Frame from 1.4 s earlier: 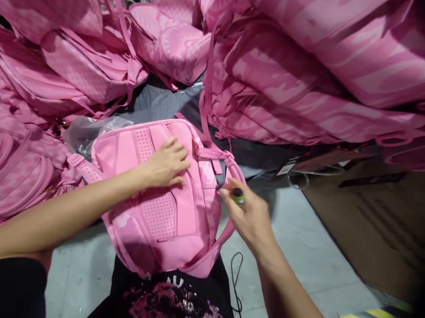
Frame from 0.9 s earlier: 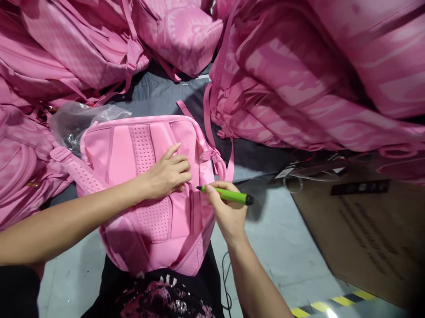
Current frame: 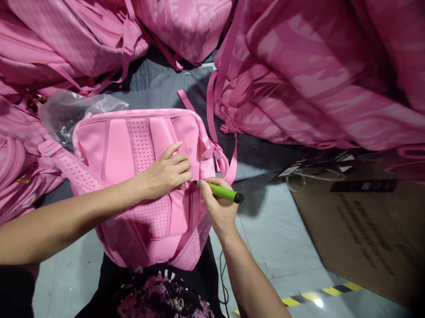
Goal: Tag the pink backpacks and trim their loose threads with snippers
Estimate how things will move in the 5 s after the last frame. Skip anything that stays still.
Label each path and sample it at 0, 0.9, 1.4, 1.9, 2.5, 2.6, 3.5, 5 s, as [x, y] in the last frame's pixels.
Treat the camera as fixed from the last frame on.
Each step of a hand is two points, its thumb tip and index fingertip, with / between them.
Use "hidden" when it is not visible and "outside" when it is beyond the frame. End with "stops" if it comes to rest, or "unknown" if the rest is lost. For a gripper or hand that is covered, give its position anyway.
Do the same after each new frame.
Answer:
pink camouflage backpack: [146, 187] [165, 159] [157, 168] [136, 234] [158, 244] [158, 238] [162, 217] [156, 216]
green pen-shaped trimming tool: [219, 191] hidden hidden [170, 220] [157, 240] [163, 223] [164, 203] [159, 200]
left hand: [190, 178]/[184, 178] [188, 173]/[196, 169] [186, 173]/[187, 165] [157, 216]/[152, 207] [145, 185]/[144, 145] [147, 192]/[148, 146] [146, 181]/[151, 145] [151, 175]/[173, 151]

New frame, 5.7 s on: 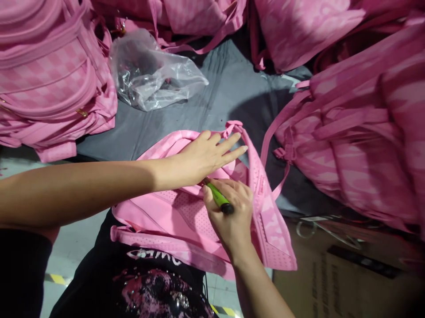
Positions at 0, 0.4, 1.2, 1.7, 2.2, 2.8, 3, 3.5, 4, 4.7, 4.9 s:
pink camouflage backpack: [203, 205] [201, 205] [203, 206] [212, 215] [221, 224] [227, 221] [220, 218] [210, 216] [207, 218] [190, 209] [186, 202]
green pen-shaped trimming tool: [218, 197] [219, 198] [219, 197] [217, 197] [203, 192] [201, 192] [192, 188] [192, 187] [194, 186] [235, 196] [234, 120]
left hand: [207, 164]/[245, 148] [209, 162]/[245, 147] [206, 164]/[244, 141] [184, 171]/[231, 134] [170, 162]/[215, 138] [174, 151]/[217, 136] [174, 154]/[215, 135] [175, 151]/[214, 136] [177, 150]/[214, 136] [180, 161]/[212, 138] [181, 171]/[210, 140]
right hand: [206, 187]/[206, 183] [205, 187]/[207, 181] [207, 187]/[207, 180] [206, 186]/[204, 181] [193, 185]/[191, 180] [187, 185]/[186, 177] [182, 181]/[183, 175] [179, 181]/[180, 174] [180, 180]/[182, 173] [212, 169]/[205, 165] [222, 116]/[205, 101]

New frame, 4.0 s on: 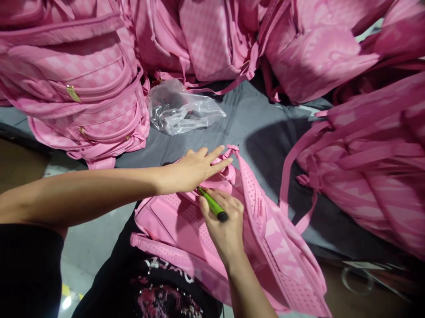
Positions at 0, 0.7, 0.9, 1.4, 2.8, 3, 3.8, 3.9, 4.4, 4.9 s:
pink camouflage backpack: [226, 237] [208, 227] [205, 219] [214, 203] [211, 191] [208, 186] [197, 189] [201, 199] [210, 216] [219, 250]
green pen-shaped trimming tool: [212, 204] [253, 216] [250, 149] [239, 148] hidden hidden hidden hidden [299, 143] [309, 188]
clear plastic bag of tags: [183, 109] [183, 109] [183, 109] [213, 128] [230, 119] [232, 121] [242, 131] [238, 131] [237, 125] [237, 125]
black hang tag: hidden hidden hidden hidden hidden hidden hidden hidden [263, 146] [257, 159]
left hand: [198, 170]/[232, 160] [200, 180]/[230, 162] [200, 189]/[229, 163] [198, 188]/[227, 164] [198, 185]/[225, 164] [195, 184]/[229, 159] [201, 177]/[228, 158] [195, 181]/[227, 160] [229, 151]/[235, 157] [233, 164]/[241, 165]
right hand: [200, 197]/[202, 191] [231, 190]/[225, 185] [240, 145]/[225, 133] [243, 150]/[232, 143] [221, 131]/[224, 131] unknown

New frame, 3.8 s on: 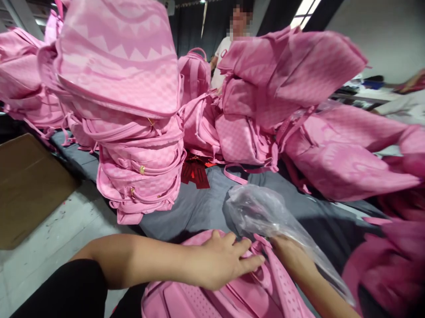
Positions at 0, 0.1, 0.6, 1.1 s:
pink camouflage backpack: [222, 287] [227, 306] outside outside
green pen-shaped trimming tool: hidden hidden [351, 268] outside
black hang tag: hidden hidden [303, 253] [304, 289]
left hand: [228, 270]/[260, 255] [220, 272]/[260, 257] [262, 249]/[269, 256] [276, 285]/[286, 289]
right hand: [269, 246]/[264, 250] [269, 246]/[264, 251] [323, 257]/[313, 251] [342, 310]/[295, 282]

